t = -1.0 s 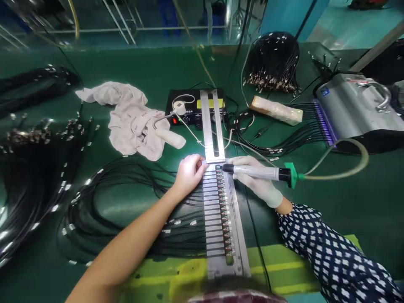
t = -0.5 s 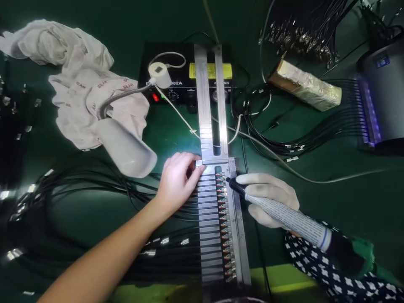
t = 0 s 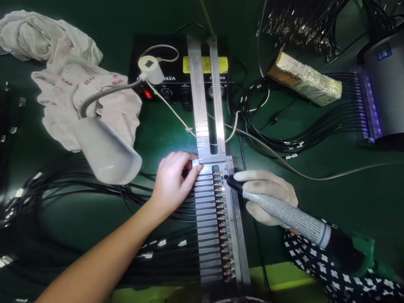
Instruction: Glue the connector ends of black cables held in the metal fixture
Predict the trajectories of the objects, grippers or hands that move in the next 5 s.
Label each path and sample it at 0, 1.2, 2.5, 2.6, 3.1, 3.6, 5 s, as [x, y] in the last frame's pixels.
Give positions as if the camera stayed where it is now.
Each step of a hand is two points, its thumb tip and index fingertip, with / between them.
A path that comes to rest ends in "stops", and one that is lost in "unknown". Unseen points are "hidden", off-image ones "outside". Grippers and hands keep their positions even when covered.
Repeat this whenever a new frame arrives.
glue dispenser syringe with black tip and green cap: [297, 221] [302, 221] [301, 219] [301, 221] [314, 229] [303, 224] [305, 221]
right hand: [245, 200]/[243, 191] [247, 199]/[245, 192] [248, 199]/[246, 190] [248, 200]/[245, 191] [254, 204]/[254, 196] [248, 202]/[247, 193] [251, 203]/[250, 194]

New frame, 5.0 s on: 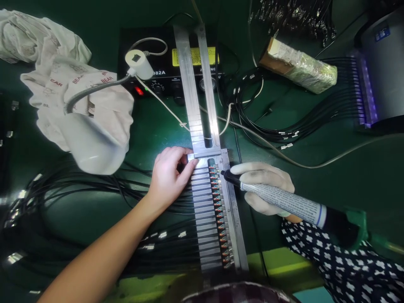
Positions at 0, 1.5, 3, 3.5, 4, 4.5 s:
glue dispenser syringe with black tip and green cap: [294, 205] [298, 218] [301, 228] [307, 231] [302, 233] [304, 235]
right hand: [245, 192]/[242, 183] [244, 198]/[242, 192] [247, 207]/[245, 200] [250, 207]/[248, 200] [248, 209]/[244, 204] [248, 210]/[245, 206]

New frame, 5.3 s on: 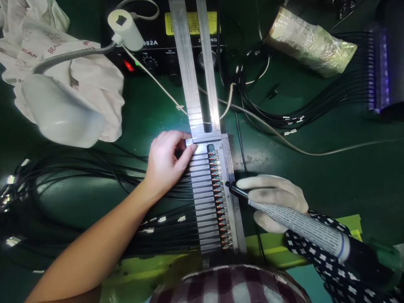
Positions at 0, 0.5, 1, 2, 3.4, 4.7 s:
glue dispenser syringe with black tip and green cap: [309, 229] [310, 227] [311, 223] [311, 234] [319, 238] [315, 240]
right hand: [253, 204]/[250, 200] [253, 202]/[250, 201] [252, 199]/[251, 197] [254, 208]/[252, 209] [258, 210]/[257, 209] [258, 215]/[255, 213]

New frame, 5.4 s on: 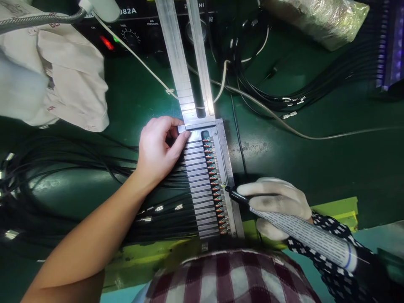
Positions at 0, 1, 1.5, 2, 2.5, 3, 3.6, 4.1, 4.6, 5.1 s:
glue dispenser syringe with black tip and green cap: [314, 238] [313, 234] [313, 230] [312, 228] [312, 245] [314, 246] [312, 241] [322, 259] [314, 253] [316, 255]
right hand: [255, 211]/[251, 209] [254, 210]/[250, 208] [254, 205]/[249, 205] [254, 206]/[250, 203] [253, 216]/[251, 214] [253, 217]/[251, 214] [253, 214]/[250, 212] [258, 224]/[255, 223] [254, 221]/[252, 223] [254, 223]/[252, 225]

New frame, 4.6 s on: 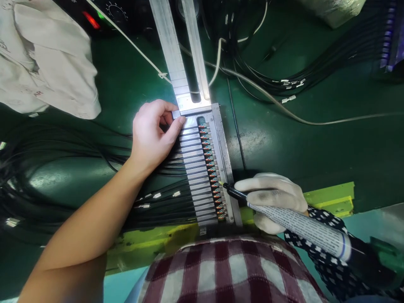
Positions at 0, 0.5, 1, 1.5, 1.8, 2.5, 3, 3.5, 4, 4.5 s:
glue dispenser syringe with black tip and green cap: [309, 230] [311, 231] [309, 226] [309, 225] [310, 225] [309, 240] [311, 242] [311, 240] [321, 259] [312, 252]
right hand: [251, 204]/[248, 204] [251, 206]/[248, 206] [251, 203]/[248, 204] [252, 202]/[248, 202] [251, 204]/[249, 200] [250, 212]/[248, 210] [252, 213]/[249, 213] [251, 212]/[248, 210] [258, 224]/[255, 225] [254, 220]/[251, 220]

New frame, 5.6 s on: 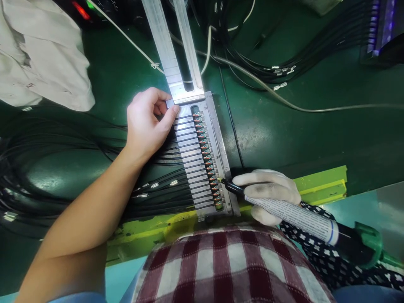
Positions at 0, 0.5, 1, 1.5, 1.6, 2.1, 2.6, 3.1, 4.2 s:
glue dispenser syringe with black tip and green cap: [302, 219] [304, 232] [304, 230] [307, 232] [306, 232] [304, 227] [314, 241] [304, 240] [305, 238]
right hand: [247, 198]/[245, 197] [250, 210]/[248, 208] [251, 208]/[248, 207] [252, 208]/[249, 208] [253, 209]/[249, 208] [250, 206]/[247, 205] [255, 216]/[253, 213] [250, 215]/[249, 213] [251, 213]/[248, 212]

